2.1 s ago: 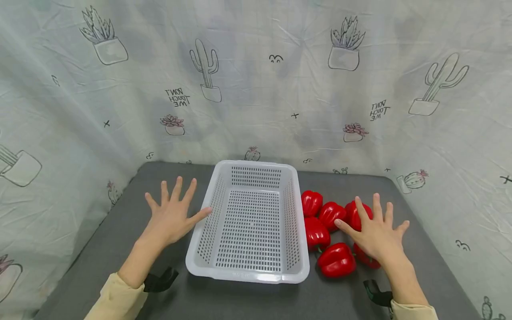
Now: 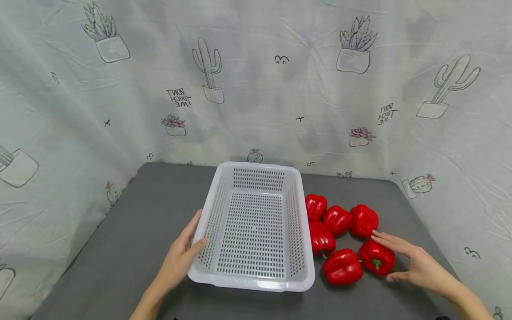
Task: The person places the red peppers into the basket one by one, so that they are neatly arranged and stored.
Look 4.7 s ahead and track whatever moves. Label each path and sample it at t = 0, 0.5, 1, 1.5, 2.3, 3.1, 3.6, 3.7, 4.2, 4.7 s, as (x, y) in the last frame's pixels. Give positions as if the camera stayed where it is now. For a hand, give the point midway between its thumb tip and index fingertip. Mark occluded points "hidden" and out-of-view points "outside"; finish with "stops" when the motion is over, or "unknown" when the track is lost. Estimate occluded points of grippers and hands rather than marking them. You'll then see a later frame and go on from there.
red bell pepper: (377, 257) (377, 257) (378, 257) (384, 250) (321, 207) (243, 178) (233, 187) stops
right hand: (379, 262) (378, 259) (378, 261) (383, 252) (325, 208) (244, 176) (235, 185) stops

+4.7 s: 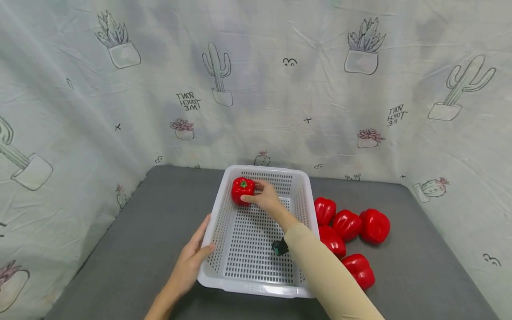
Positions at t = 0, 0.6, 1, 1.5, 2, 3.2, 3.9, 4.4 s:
right hand: (245, 189) (244, 189) (245, 188) (246, 189) (246, 185) (338, 219) (373, 255) (369, 261)

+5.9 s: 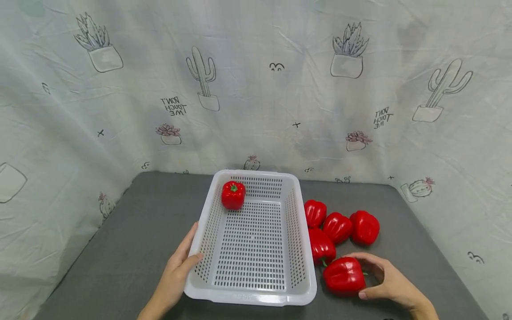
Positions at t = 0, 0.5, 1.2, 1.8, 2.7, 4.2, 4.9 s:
red bell pepper: (345, 276) (348, 274) (353, 267) (359, 253) (292, 209) (233, 209) (235, 211)
right hand: (352, 275) (357, 271) (361, 262) (367, 248) (299, 205) (232, 203) (234, 206)

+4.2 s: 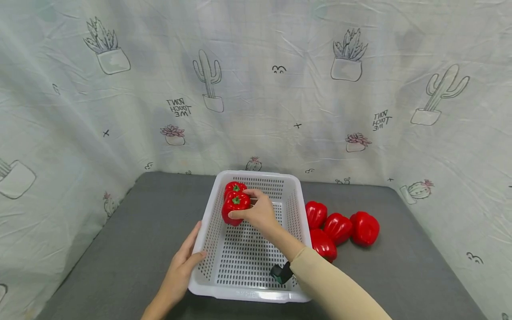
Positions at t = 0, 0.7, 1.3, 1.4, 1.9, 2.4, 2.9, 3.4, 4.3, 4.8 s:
red bell pepper: (236, 209) (238, 210) (236, 212) (235, 213) (235, 217) (235, 216) (232, 215) stops

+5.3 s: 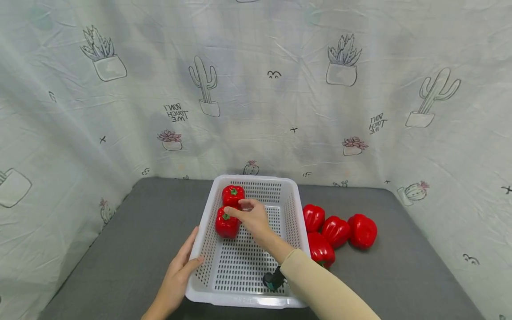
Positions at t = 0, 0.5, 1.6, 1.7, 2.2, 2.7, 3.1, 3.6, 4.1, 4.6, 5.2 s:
red bell pepper: (321, 250) (321, 250) (321, 250) (321, 250) (320, 246) (321, 246) (323, 244) (325, 245) (327, 245) (333, 242) (328, 227)
right hand: (230, 206) (278, 197) (319, 250) (318, 250) (318, 251) (318, 252) (323, 250) (325, 249) (328, 248) (334, 244) (330, 230)

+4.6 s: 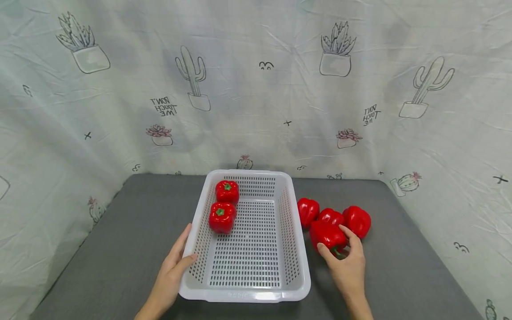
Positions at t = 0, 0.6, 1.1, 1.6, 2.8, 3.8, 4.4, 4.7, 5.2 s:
red bell pepper: (328, 236) (323, 221) (290, 213) (255, 227) (238, 248) (228, 249) (226, 245) stops
right hand: (329, 238) (325, 224) (289, 212) (252, 224) (229, 244) (222, 246) stops

